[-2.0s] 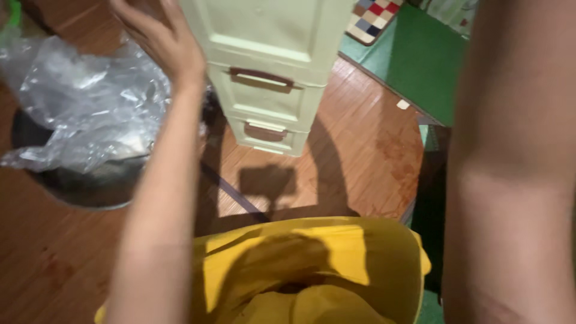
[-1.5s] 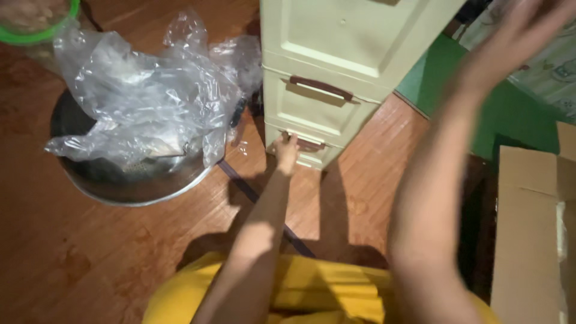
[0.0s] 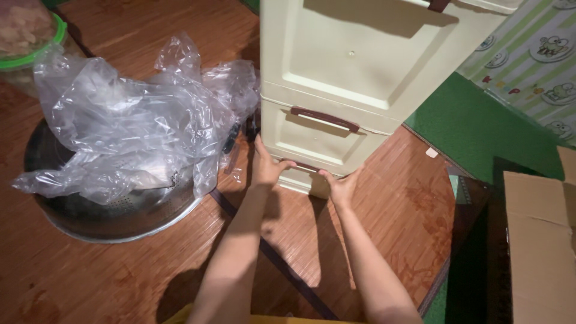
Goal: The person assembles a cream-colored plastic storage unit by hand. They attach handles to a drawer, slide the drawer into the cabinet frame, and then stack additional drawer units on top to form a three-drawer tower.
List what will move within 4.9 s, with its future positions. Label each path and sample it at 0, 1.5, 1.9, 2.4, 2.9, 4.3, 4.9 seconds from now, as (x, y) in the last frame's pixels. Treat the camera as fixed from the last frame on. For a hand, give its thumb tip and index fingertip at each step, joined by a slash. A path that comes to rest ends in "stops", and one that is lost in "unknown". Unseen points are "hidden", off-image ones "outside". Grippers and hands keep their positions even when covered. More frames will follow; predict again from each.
cream stacked cabinet with amber doors: (342, 81) (430, 68) (437, 53) (429, 38) (442, 16) outside (398, 8)
left hand: (296, 164)/(260, 132) (392, 210)/(387, 178) (364, 184)/(363, 164) (320, 102)/(316, 78) (311, 43)/(288, 20) outside/(293, 1) (292, 56)/(291, 65)
right hand: (320, 170)/(355, 155) (421, 133)/(496, 137) (456, 133)/(528, 122) (462, 120)/(521, 102) (458, 112)/(514, 95) (525, 45)/(517, 50) (305, 33)/(296, 13)

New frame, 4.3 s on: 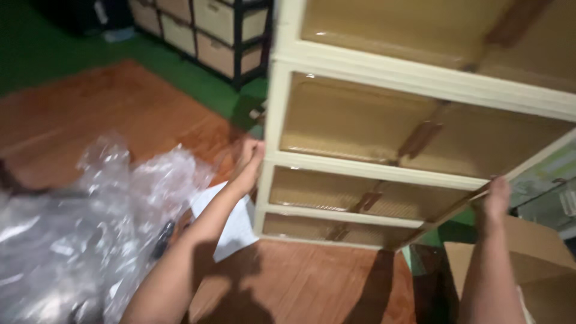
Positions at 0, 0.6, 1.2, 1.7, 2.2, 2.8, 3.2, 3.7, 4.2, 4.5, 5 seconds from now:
cream stacked cabinet with amber doors: (396, 131) (368, 135) (358, 139) (359, 148) (363, 153) (361, 164) (361, 162) (361, 161) (361, 161) (376, 170) (358, 177)
left hand: (261, 145)/(263, 146) (261, 181)/(260, 186) (271, 188)/(270, 188) (269, 190)/(269, 189) (275, 201)/(270, 197) (271, 206)/(268, 204) (273, 209)/(270, 208) (277, 208)/(271, 198) (286, 230)/(277, 207) (290, 250)/(278, 219) (277, 224)/(264, 197)
right hand: (501, 177)/(491, 177) (290, 202)/(278, 185) (283, 193)/(271, 179) (286, 194)/(273, 184) (280, 203)/(275, 195) (280, 217)/(283, 223) (280, 222)/(286, 226) (279, 221)/(284, 226) (281, 218)/(284, 225) (280, 226)/(281, 222) (356, 292)/(354, 272)

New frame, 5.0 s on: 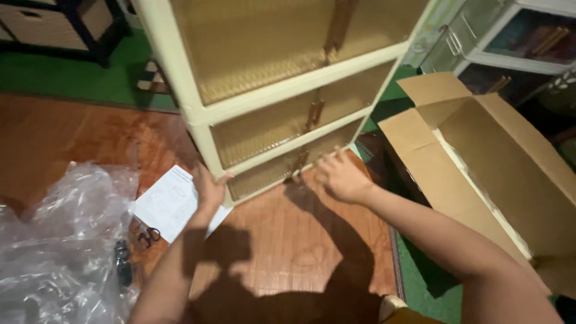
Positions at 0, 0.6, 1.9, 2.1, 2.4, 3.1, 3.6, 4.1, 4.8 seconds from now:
cream stacked cabinet with amber doors: (284, 90) (292, 60) (317, 69) stops
cream foldable storage unit: (477, 189) (477, 189) (477, 189) (477, 189) (477, 189) (477, 189) (488, 196) (506, 196) (568, 186)
clear plastic wrapping bag: hidden hidden (496, 183) (496, 183) (496, 183) (496, 183) (494, 186) (511, 182) outside
left hand: (230, 173)/(202, 154) (202, 149)/(186, 133) (322, 158)/(312, 146) (348, 161)/(341, 148) (375, 163)/(370, 150) (386, 173)/(383, 166) (374, 176)/(372, 169) (371, 180)/(370, 173) (488, 183)/(474, 159)
right hand: (326, 189)/(318, 175) (384, 94)/(407, 70) (506, 167)/(523, 147) (498, 199)/(506, 187) (479, 188)/(485, 180) (449, 153)/(438, 143) (449, 146)/(445, 145) (469, 132)/(466, 133) outside

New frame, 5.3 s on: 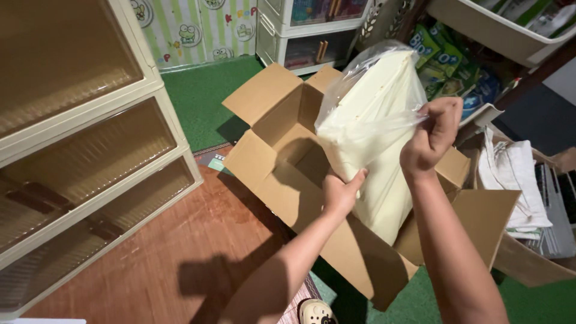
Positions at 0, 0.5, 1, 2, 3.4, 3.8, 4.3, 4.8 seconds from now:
cream foldable storage unit: (378, 148) (269, 116) outside (12, 271) (130, 204) (125, 208) (115, 210) (70, 246)
clear plastic wrapping bag: (378, 126) (257, 103) outside (83, 204) (169, 234) (174, 241) (173, 237) (173, 229)
left hand: (365, 172)/(355, 168) (232, 150)/(232, 138) outside (28, 256)/(15, 236) (127, 272)/(121, 276) (112, 273)/(84, 268) (126, 271)/(119, 262) (138, 295)/(103, 280)
right hand: (424, 128)/(423, 117) (338, 112)/(359, 80) (205, 134)/(195, 71) (161, 165)/(153, 140) (206, 214)/(205, 206) (213, 231)/(213, 226) (113, 157)/(92, 95) (128, 171)/(117, 107)

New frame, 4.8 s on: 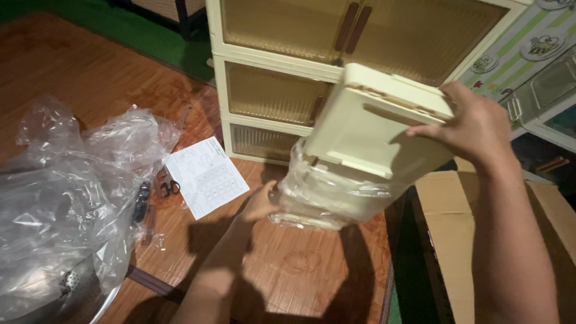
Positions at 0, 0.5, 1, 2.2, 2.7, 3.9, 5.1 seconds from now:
cream foldable storage unit: (360, 153) (405, 157) (409, 148) (301, 175) (285, 188) (291, 184) (306, 188)
clear plastic wrapping bag: (328, 193) (335, 177) (187, 164) (222, 271) stops
left hand: (287, 211)/(276, 182) (258, 191)/(253, 182) (71, 127)/(85, 125) (188, 158)/(197, 144) (198, 164)/(202, 147) (219, 166)/(207, 153) (220, 158)/(206, 154)
right hand: (406, 139)/(439, 97) (509, 157)/(539, 142) (535, 167)/(520, 168) (415, 189)/(420, 182) (379, 205)/(383, 205) (369, 201)/(383, 170) (418, 220)/(417, 201)

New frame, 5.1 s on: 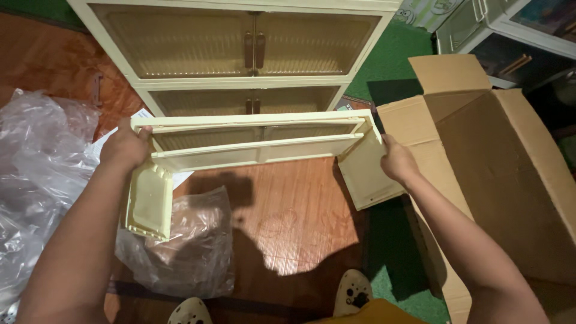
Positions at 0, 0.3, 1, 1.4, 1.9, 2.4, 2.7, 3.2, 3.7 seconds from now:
cream foldable storage unit: (261, 144) (255, 148) (272, 150) (277, 159) (278, 166) (281, 163) stops
left hand: (148, 127)/(130, 125) (152, 127)/(131, 118) (150, 123)/(139, 117) (150, 121)/(139, 116) (150, 122)/(142, 122) (152, 123)/(142, 120) (153, 126)/(145, 125) (151, 125)/(144, 125) (160, 131)/(143, 124)
right hand: (385, 155)/(383, 135) (356, 146)/(366, 116) (314, 172)/(309, 165) (315, 189)/(310, 187) (301, 216)/(292, 208) (221, 229)/(220, 224) (216, 233)/(211, 230) (207, 235)/(199, 226) (202, 223)/(198, 209)

